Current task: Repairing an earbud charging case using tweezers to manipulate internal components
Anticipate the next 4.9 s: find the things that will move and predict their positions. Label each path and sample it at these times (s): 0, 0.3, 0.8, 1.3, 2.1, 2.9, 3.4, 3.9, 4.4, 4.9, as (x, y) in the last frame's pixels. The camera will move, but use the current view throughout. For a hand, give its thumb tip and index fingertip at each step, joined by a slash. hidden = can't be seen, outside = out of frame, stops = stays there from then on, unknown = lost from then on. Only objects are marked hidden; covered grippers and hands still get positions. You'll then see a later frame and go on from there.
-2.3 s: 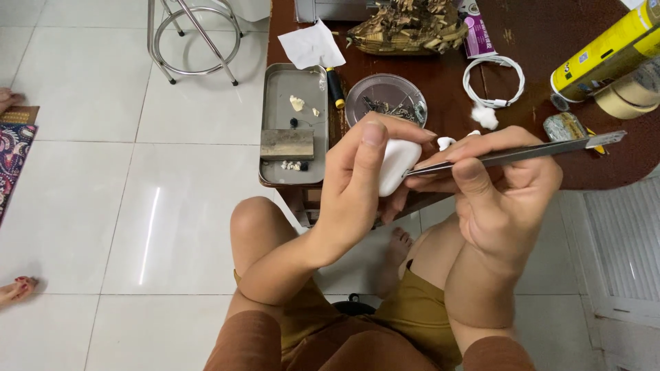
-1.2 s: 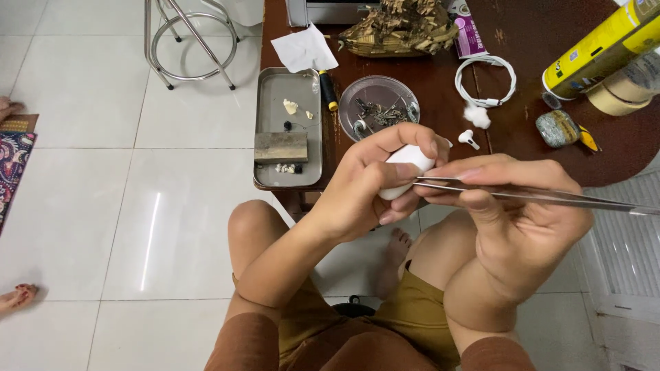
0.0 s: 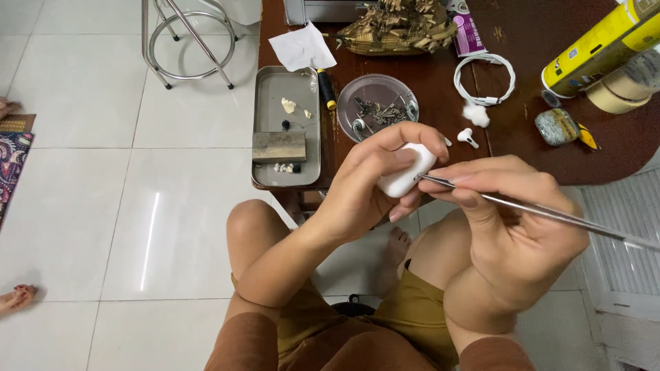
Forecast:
long metal tweezers: (540, 211) (540, 224) (514, 247) (543, 213) (541, 222) (539, 213) (537, 225) stops
left hand: (414, 154)/(439, 156) (415, 153)/(438, 154) (410, 152)/(435, 151) (410, 155)/(432, 153) (407, 156)/(430, 155) (408, 155)/(430, 157) (402, 154)/(426, 153) stops
right hand: (462, 181)/(464, 181) (458, 188)/(462, 184) (441, 202)/(440, 191) (470, 185)/(472, 180) (464, 192)/(463, 185) (468, 194)/(461, 183) (458, 203)/(453, 190) (457, 200)/(457, 187) (457, 206)/(454, 191) (452, 195)/(453, 182)

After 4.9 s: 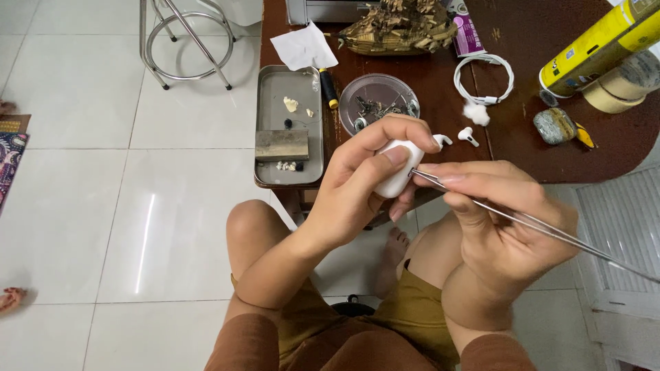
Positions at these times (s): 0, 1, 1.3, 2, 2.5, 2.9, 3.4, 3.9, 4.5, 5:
white earbud charging case: (397, 169) (396, 169) (405, 171) (407, 175) (403, 168) (406, 179) (402, 168) (406, 175) (403, 176) (398, 166)
long metal tweezers: (536, 224) (532, 233) (539, 201) (543, 201) (538, 209) (543, 199) (536, 217) (543, 210) (543, 192) (526, 225)
left hand: (404, 150)/(429, 150) (403, 148)/(433, 149) (415, 153)/(438, 156) (417, 157)/(443, 159) (412, 150)/(437, 152) (418, 161)/(442, 166) (412, 149)/(435, 150) (415, 157)/(440, 157) (414, 157)/(437, 161) (407, 147)/(429, 149)
right hand: (455, 192)/(456, 179) (447, 192)/(446, 181) (458, 178)/(452, 175) (472, 181)/(462, 181) (451, 175)/(446, 175) (477, 188)/(468, 182) (449, 186)/(445, 177) (471, 188)/(462, 182) (471, 183)/(465, 176) (446, 189)/(438, 176)

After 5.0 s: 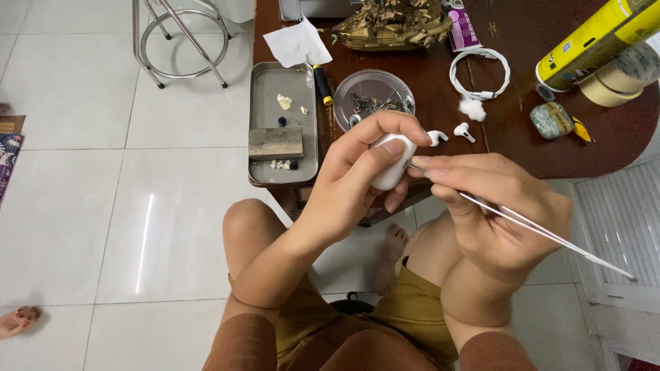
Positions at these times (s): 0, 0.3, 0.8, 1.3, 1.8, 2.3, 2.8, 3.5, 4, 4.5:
white earbud charging case: (392, 162) (392, 162) (392, 164) (384, 159) (387, 162) (387, 166) (383, 166) (364, 153) (276, 108) (265, 102)
long metal tweezers: (521, 220) (525, 207) (534, 193) (513, 212) (522, 157) (517, 121) (519, 126) (570, 130) (583, 127) (598, 123)
left hand: (401, 143)/(423, 144) (403, 143)/(421, 146) (400, 145)/(422, 146) (393, 137)/(414, 138) (399, 141)/(417, 144) (444, 186)/(451, 161) (434, 172)/(446, 163) (424, 151)/(420, 141) (328, 85)/(318, 85) (299, 75)/(293, 83)
right hand: (440, 185)/(433, 172) (442, 185)/(435, 173) (458, 185)/(458, 168) (436, 185)/(430, 167) (447, 156)/(442, 152) (486, 132)/(466, 139) (489, 138)/(467, 144) (529, 136)/(499, 125) (533, 125)/(506, 114) (550, 118)/(526, 109)

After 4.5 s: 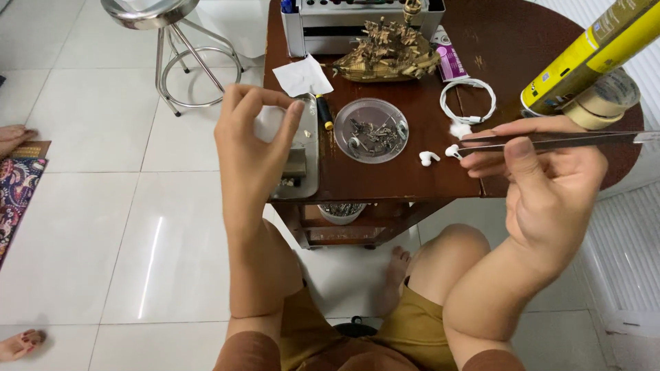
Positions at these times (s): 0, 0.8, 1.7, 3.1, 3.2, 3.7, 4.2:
white earbud charging case: (269, 125) (426, 153) hidden (434, 120) stops
long metal tweezers: (559, 141) outside outside (538, 182) (539, 186) (548, 203) (549, 208)
left hand: (299, 103)/(294, 109) (449, 147)/(440, 145) (443, 118)/(436, 108) (417, 192)/(416, 176) (427, 202)/(419, 183) (435, 213)/(425, 190) (436, 213)/(418, 191)
right hand: (516, 137)/(499, 130) outside/(647, 142) outside/(639, 122) (502, 196)/(493, 175) (501, 201)/(494, 179) (492, 219)/(494, 196) (479, 219)/(484, 199)

